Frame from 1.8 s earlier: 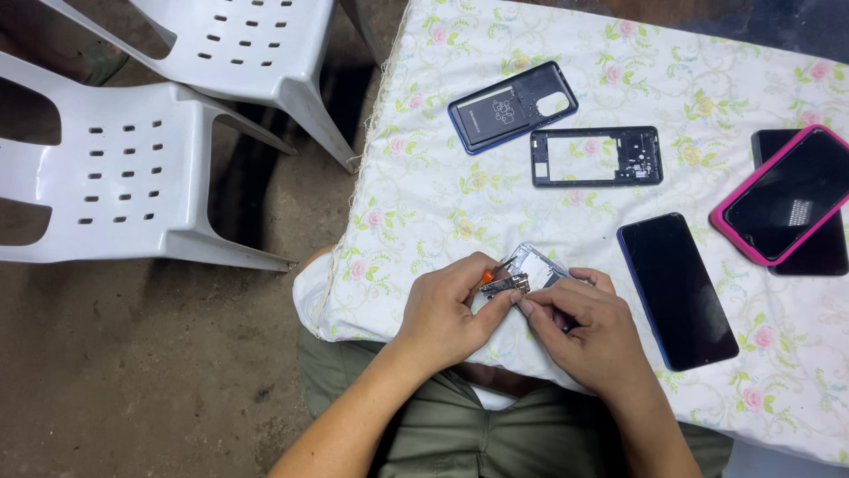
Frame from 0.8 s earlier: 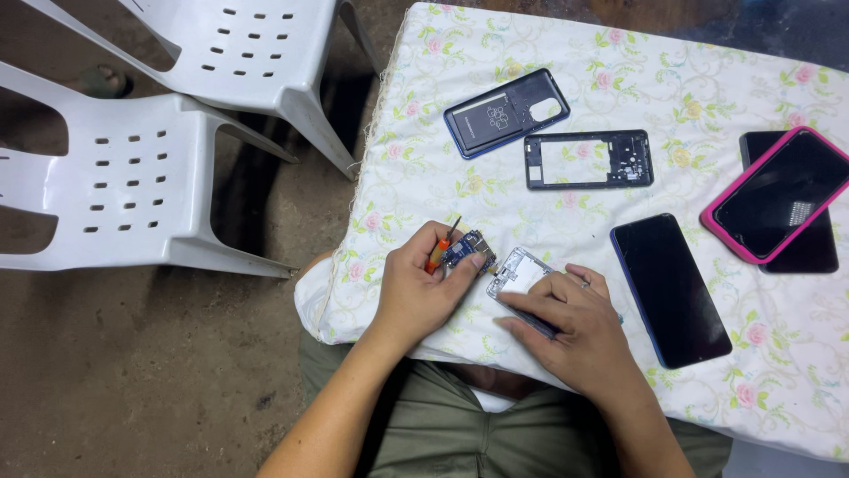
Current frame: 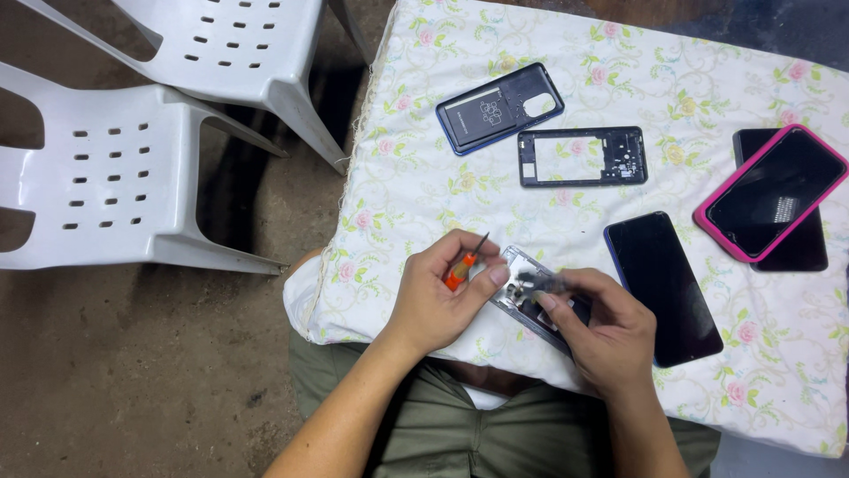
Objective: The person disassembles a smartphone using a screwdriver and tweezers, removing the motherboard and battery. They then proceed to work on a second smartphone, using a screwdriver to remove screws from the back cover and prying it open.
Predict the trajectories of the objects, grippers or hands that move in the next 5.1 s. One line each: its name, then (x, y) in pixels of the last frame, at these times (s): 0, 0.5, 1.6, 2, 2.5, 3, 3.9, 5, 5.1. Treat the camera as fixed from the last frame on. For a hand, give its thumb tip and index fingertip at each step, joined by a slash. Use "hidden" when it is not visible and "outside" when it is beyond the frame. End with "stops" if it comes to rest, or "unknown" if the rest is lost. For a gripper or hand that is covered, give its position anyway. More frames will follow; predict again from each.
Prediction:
orange screwdriver with yellow cap: (463, 267) (470, 281) (453, 275) (470, 281) (474, 277) (470, 303) (446, 264) (305, 203) (287, 195)
blue phone motherboard: (539, 291) (533, 278) (535, 279) (557, 292) (552, 293) (533, 326) (515, 282) (552, 294) (552, 294)
left hand: (501, 271)/(492, 257) (508, 290)/(505, 282) (487, 277)/(491, 265) (505, 288)/(505, 275) (510, 288)/(509, 275) (497, 313)/(498, 297) (475, 270)/(475, 258) (342, 172)/(318, 148) (340, 180)/(323, 161)
right hand: (544, 301)/(556, 275) (559, 301)/(568, 280) (689, 362)/(708, 344) outside outside outside outside outside outside

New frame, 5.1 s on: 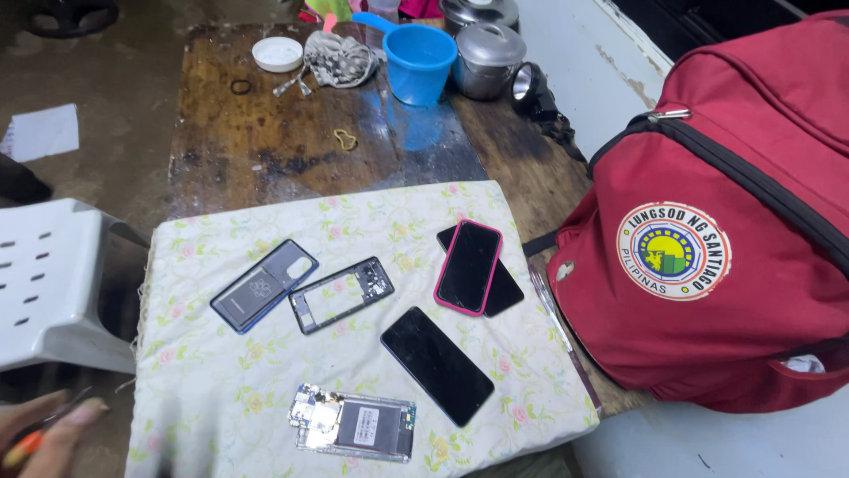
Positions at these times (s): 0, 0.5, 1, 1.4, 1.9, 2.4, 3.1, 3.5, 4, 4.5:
orange screwdriver with yellow cap: (32, 439) (203, 443) (209, 438) (214, 433) (214, 435) (213, 431) (212, 434) (213, 434) (216, 428) (209, 449)
metal tweezers: (550, 309) (550, 309) (550, 309) (550, 309) (550, 309) (550, 309) (550, 309) (550, 309) (550, 309) (519, 334)
cigarette: hidden (648, 408) (628, 400) (640, 407) hidden hidden (619, 393) (619, 394) hidden hidden
left hand: (107, 395)/(83, 384) (233, 426)/(224, 427) (239, 429)/(222, 422) (245, 429)/(224, 419) (245, 428)/(224, 416) (243, 424)/(221, 414) (242, 423)/(219, 412) (243, 425)/(222, 415) (236, 425)/(218, 414) (234, 429)/(220, 410)
right hand: (655, 379)/(661, 360) (660, 413)/(667, 394) (630, 414)/(640, 403) (634, 407)/(646, 397) (629, 398)/(637, 397) (626, 393)/(637, 396) (626, 403)/(629, 398) (628, 400)/(646, 400) (569, 370)/(573, 347) (565, 353)/(571, 336)

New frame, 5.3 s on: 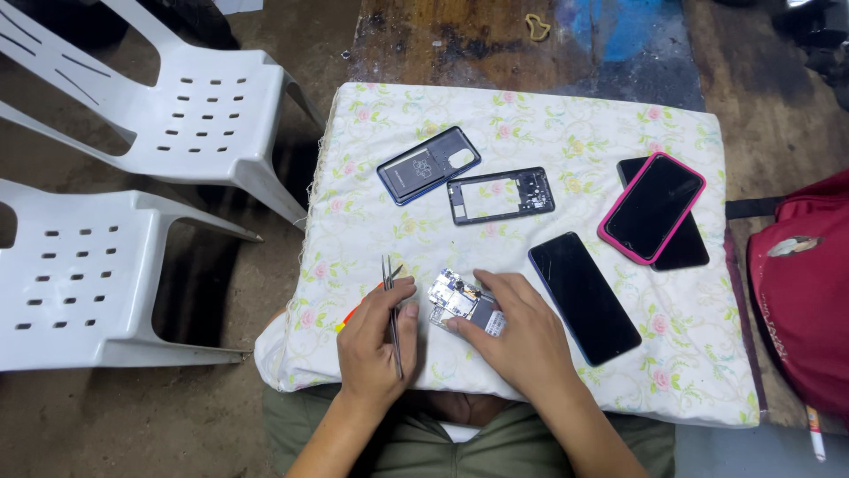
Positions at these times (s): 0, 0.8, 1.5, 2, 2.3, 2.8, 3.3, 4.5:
blue phone motherboard: (456, 300) (490, 345) (511, 373) (516, 376) (516, 372) (522, 372) (520, 366) (551, 382)
metal tweezers: (391, 316) (422, 358) (433, 373) (435, 370) (435, 368) (434, 373) (433, 373) (477, 458)
left hand: (411, 305)/(409, 290) (468, 342)/(465, 328) (483, 348)/(486, 340) (487, 349)/(488, 340) (488, 345)/(488, 339) (490, 344)/(489, 340) (488, 344)/(488, 342) (523, 444)/(509, 422)
right hand: (450, 324)/(477, 277) (499, 343)/(492, 340) (496, 428)/(522, 321) (529, 411)/(507, 337) (546, 400)/(504, 339) (558, 387)/(499, 343) (559, 382)/(501, 347) (598, 389)/(532, 341)

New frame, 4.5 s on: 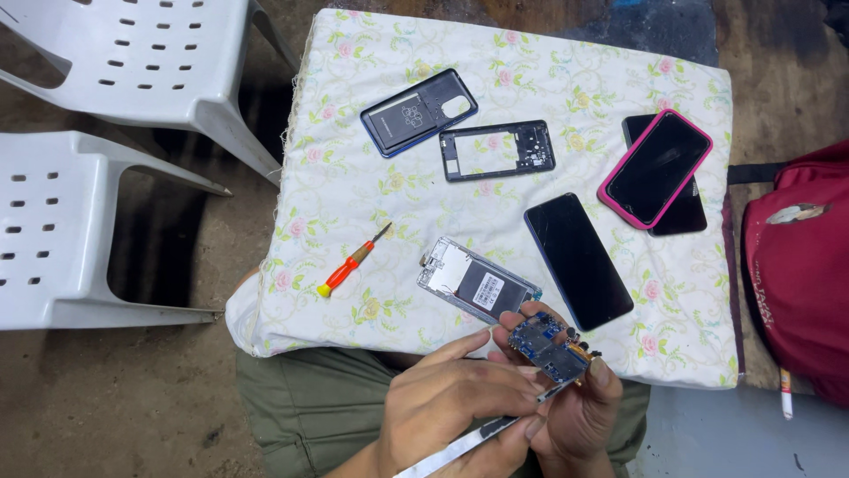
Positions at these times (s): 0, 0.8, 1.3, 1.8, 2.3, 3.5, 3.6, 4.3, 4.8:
blue phone motherboard: (549, 349) (540, 355) (539, 362) (534, 365) (534, 365) (534, 374) (534, 371) (529, 371) (540, 379)
metal tweezers: (480, 434) (475, 433) (464, 468) (472, 446) (500, 445) (467, 452) (467, 455) (540, 428) (489, 412)
left hand: (531, 422)/(517, 400) (534, 418)/(515, 402) (530, 432)/(522, 424) (527, 430)/(512, 415) (537, 444)/(521, 434) (524, 436)/(506, 427) (523, 437)/(510, 429) (538, 447)/(529, 428) (523, 431)/(507, 432)
right hand: (600, 359)/(531, 307) (589, 367)/(521, 315) (590, 368)/(512, 329) (584, 371)/(510, 329) (586, 373)/(510, 330) (582, 380)/(513, 340) (582, 377)/(514, 335) (578, 369)/(509, 341) (575, 378)/(532, 323)

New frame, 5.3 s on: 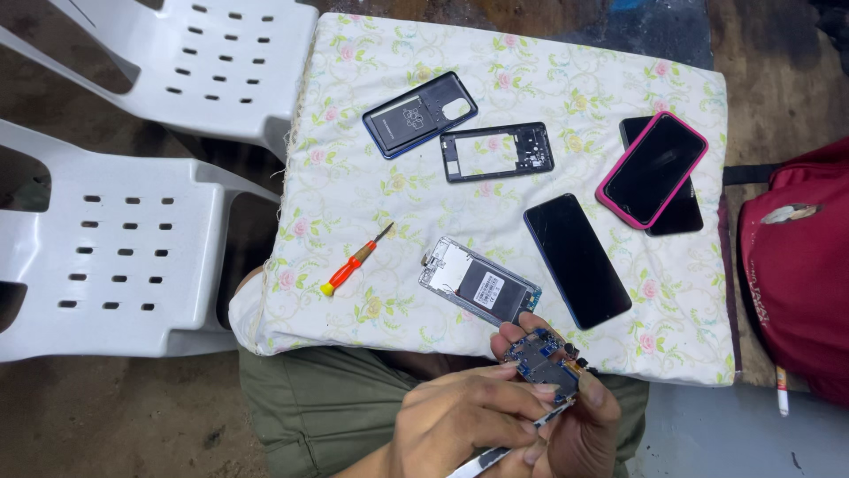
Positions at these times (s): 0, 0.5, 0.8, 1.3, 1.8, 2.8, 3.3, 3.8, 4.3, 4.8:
blue phone motherboard: (545, 366) (546, 362) (544, 363) (553, 360) (562, 353) (578, 367) (569, 359) (578, 348) (559, 358) (548, 372)
metal tweezers: (501, 449) (493, 447) (500, 451) (474, 431) (482, 429) (534, 416) (532, 408) (477, 429) (507, 435) (497, 438)
left hand: (539, 438)/(514, 425) (534, 433)/(520, 419) (537, 432)/(522, 424) (524, 416)/(498, 401) (531, 410)/(504, 393) (540, 428)/(530, 421) (534, 424)/(528, 410) (521, 426)/(493, 410) (534, 436)/(518, 417) (536, 437)/(518, 418)
right hand: (590, 382)/(529, 323) (581, 375)/(537, 324) (577, 375)/(538, 325) (603, 369)/(532, 314) (610, 375)/(564, 313) (598, 395)/(587, 330) (601, 384)/(567, 321) (633, 361)/(560, 306) (614, 355)/(529, 320) (600, 360)/(508, 335)

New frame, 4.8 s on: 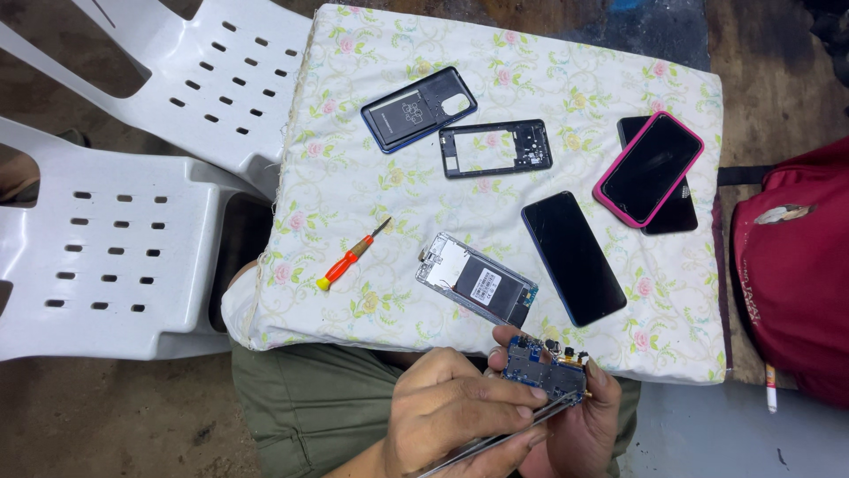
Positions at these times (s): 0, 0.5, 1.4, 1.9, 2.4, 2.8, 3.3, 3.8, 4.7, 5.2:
blue phone motherboard: (547, 370) (544, 374) (539, 361) (561, 341) (556, 345) (547, 352) (540, 352) (535, 353) stops
metal tweezers: (499, 437) (518, 431) (473, 386) (391, 374) (493, 393) (529, 383) (535, 381) (536, 382) (541, 375) (541, 367)
left hand: (538, 436)/(521, 417) (532, 440)/(519, 429) (515, 395)/(498, 391) (445, 387)/(430, 350) (472, 410)/(497, 371) (508, 402)/(513, 373) (511, 394)/(511, 374) (515, 389)/(510, 380) (497, 399)/(514, 371) (487, 393)/(519, 364)
right hand: (599, 359)/(506, 333) (597, 358)/(507, 336) (600, 355)/(507, 310) (626, 333)/(531, 297) (615, 337)/(535, 305) (612, 343)/(521, 306) (607, 343)/(519, 306) (577, 332)/(513, 311) (588, 328)/(513, 317) (592, 326)/(507, 324)

